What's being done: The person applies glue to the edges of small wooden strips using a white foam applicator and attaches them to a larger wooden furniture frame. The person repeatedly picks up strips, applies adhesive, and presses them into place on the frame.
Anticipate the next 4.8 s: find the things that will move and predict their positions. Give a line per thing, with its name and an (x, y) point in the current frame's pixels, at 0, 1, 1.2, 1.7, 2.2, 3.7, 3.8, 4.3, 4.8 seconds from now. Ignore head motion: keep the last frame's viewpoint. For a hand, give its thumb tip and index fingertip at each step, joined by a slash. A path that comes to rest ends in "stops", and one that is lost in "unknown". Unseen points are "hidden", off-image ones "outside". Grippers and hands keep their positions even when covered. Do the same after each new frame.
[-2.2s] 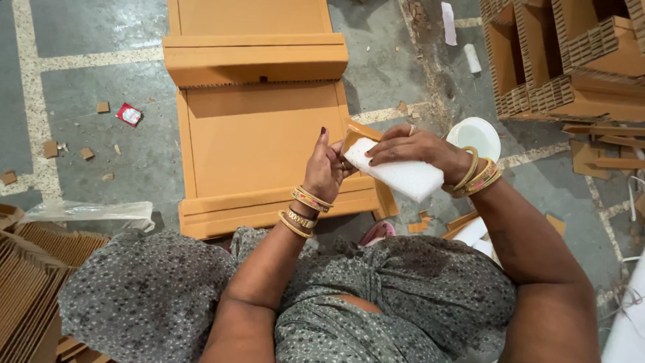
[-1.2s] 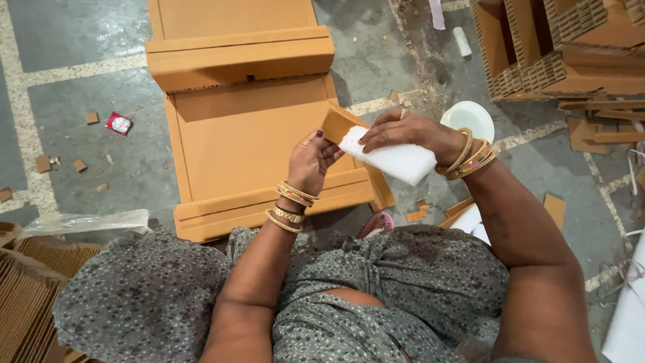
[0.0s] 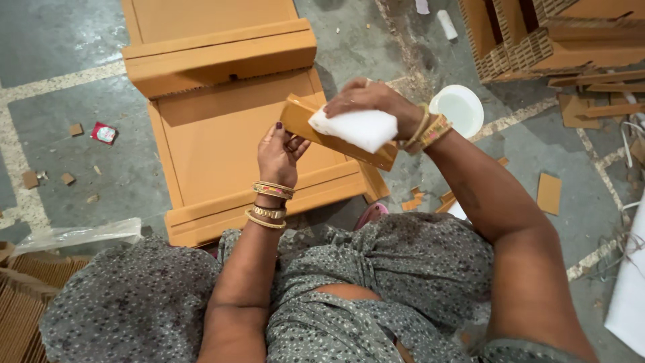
white foam applicator: (355, 127) (390, 130) (374, 125) (365, 76) (358, 119) (376, 132) (370, 129) (358, 151) (354, 133)
brown angled strip: (338, 136) (315, 124) (333, 136) (340, 148) (326, 156) (288, 143) (288, 141) (278, 142) (255, 137)
left hand: (278, 123)/(292, 119) (252, 120)/(263, 118) (273, 123)/(284, 121) (286, 129)/(299, 123) (274, 129)/(287, 129) (228, 128)/(235, 120) (229, 130)/(235, 122) (221, 136)/(227, 126) (205, 148)/(218, 137)
right hand: (345, 126)/(327, 116) (385, 135)/(367, 122) (366, 130)/(353, 118) (357, 95)/(360, 71) (348, 135)/(338, 118) (373, 144)/(362, 137) (363, 139)/(353, 130) (351, 155)/(336, 148) (348, 134)/(336, 126)

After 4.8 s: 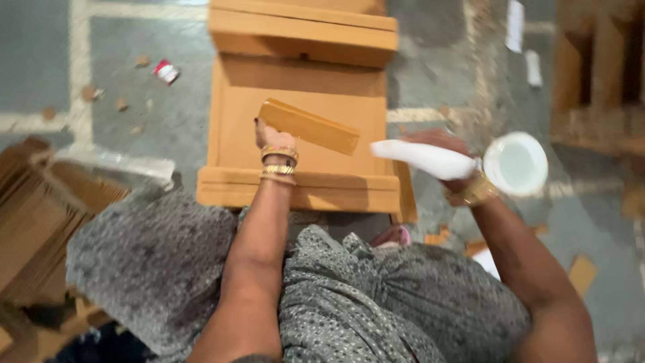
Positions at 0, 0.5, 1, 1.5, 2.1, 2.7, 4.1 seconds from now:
white foam applicator: (423, 157) (480, 167) (489, 170) (488, 167) (479, 165) (474, 167) (471, 170)
brown angled strip: (308, 126) (263, 84) (265, 78) (267, 78) (267, 79) (269, 75) (265, 72)
left hand: (258, 121)/(274, 114) (223, 87)/(231, 83) (222, 66)/(230, 68) (236, 71)/(233, 68) (271, 93)/(259, 87) (273, 92)/(261, 84) (288, 86)/(262, 77)
right hand: (417, 156)/(408, 145) (478, 170)/(478, 161) (489, 169)/(492, 160) (488, 169)/(492, 159) (478, 165)/(483, 154) (474, 166)/(481, 154) (467, 170)/(476, 157)

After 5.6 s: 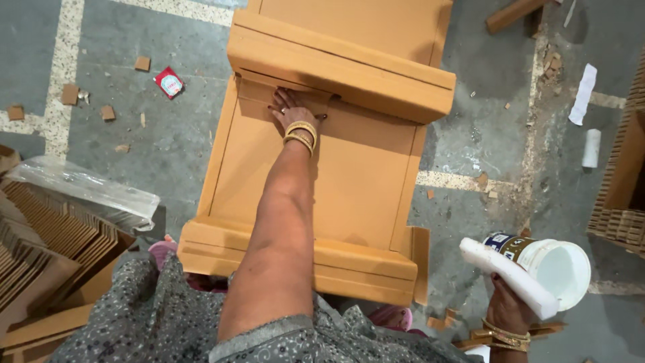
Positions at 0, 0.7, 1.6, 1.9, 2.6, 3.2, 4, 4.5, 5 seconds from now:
white foam applicator: (510, 274) (507, 269) (512, 276) (530, 286) (587, 320) (571, 274) (574, 272) (583, 268) outside
brown angled strip: (419, 263) (419, 263) (419, 263) (419, 263) (419, 263) (443, 255) (494, 271) (506, 281) (514, 296)
left hand: (325, 115)/(285, 87) (327, 112)/(288, 87) (312, 80)/(257, 63) (287, 78)/(271, 68) (427, 219)/(426, 201) (418, 260)/(418, 254) (461, 262)/(471, 249) (470, 265)/(479, 252) (470, 273)/(484, 249)
right hand: (497, 277)/(513, 262) (493, 272)/(512, 257) (501, 276)/(527, 260) (517, 286)/(551, 274) (576, 311)/(588, 312) (561, 274)/(577, 272) (573, 276)/(569, 273) (576, 273)/(586, 264) outside

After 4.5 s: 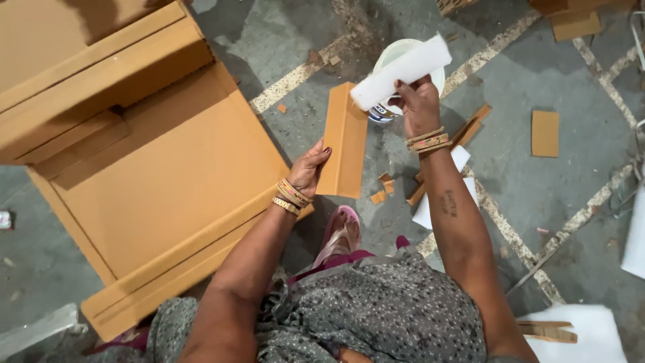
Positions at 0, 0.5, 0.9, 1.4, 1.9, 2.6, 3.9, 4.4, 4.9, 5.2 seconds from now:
white foam applicator: (401, 73) (351, 216) (347, 117) (315, 143) (283, 172) (255, 166) (262, 201) (269, 246) (267, 195) (247, 196)
brown angled strip: (344, 140) (293, 157) (264, 205) (244, 207) (243, 196) (248, 204) (230, 198) (213, 194) (219, 199) (223, 204)
left hand: (329, 150)/(336, 132) (287, 164)/(290, 136) (266, 205)/(269, 167) (255, 205)/(255, 168) (267, 195)/(257, 159) (271, 200)/(257, 159) (264, 208)/(244, 160) (220, 190)/(232, 167) (233, 190)/(239, 165) (230, 192)/(240, 166)
right hand: (399, 83)/(402, 67) (340, 206)/(334, 191) (327, 124)/(322, 97) (297, 153)/(279, 127) (270, 181)/(250, 164) (247, 167)/(224, 153) (251, 196)/(222, 181) (269, 242)/(230, 233) (250, 193)/(226, 176) (240, 203)/(211, 181)

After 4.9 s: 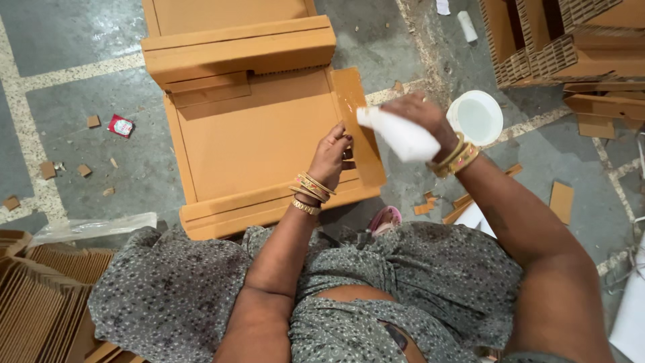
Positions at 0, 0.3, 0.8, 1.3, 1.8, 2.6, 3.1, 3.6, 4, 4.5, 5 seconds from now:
white foam applicator: (399, 133) (388, 128) (391, 165) (403, 171) (418, 87) (412, 144) (426, 72) (400, 119) (406, 163) (390, 140) (394, 141)
brown angled strip: (359, 129) (362, 133) (344, 128) (327, 116) (359, 128) (344, 127) (362, 137) (340, 120) (332, 118) (326, 118) (320, 117)
left hand: (349, 137)/(358, 121) (347, 137)/(360, 122) (335, 130)/(346, 122) (315, 121)/(323, 113) (338, 129)/(348, 116) (324, 128)/(332, 111) (341, 133)/(351, 121) (319, 122)/(326, 110) (310, 122)/(315, 112) (307, 122)/(314, 111) (308, 122)/(310, 115)
right hand: (382, 131)/(380, 109) (377, 134)/(371, 108) (382, 167)/(366, 149) (396, 172)/(377, 154) (403, 88)/(406, 71) (395, 146)/(385, 131) (411, 74)/(416, 55) (385, 127)/(379, 110) (397, 166)/(384, 151) (372, 146)/(367, 131) (381, 148)/(373, 135)

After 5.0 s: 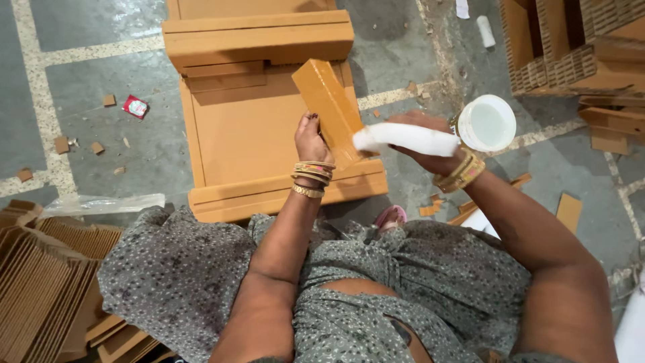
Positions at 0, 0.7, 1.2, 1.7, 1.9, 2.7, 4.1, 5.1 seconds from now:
white foam applicator: (406, 138) (383, 166) (384, 167) (398, 146) (412, 89) (412, 128) (452, 191) hidden
brown angled strip: (331, 112) (329, 107) (326, 103) (355, 115) (371, 123) (342, 110) (309, 125) (299, 97)
left hand: (318, 116)/(321, 109) (324, 116)/(327, 111) (318, 114)/(321, 107) (341, 121)/(347, 109) (352, 124)/(359, 107) (320, 116)/(325, 102) (293, 130)/(295, 126) (290, 101)/(292, 98)
right hand: (392, 144)/(385, 131) (380, 160)/(365, 142) (384, 165)/(365, 148) (393, 135)/(382, 116) (399, 86)/(398, 65) (398, 133)/(392, 117) (447, 181)/(441, 185) (334, 100)/(327, 110)

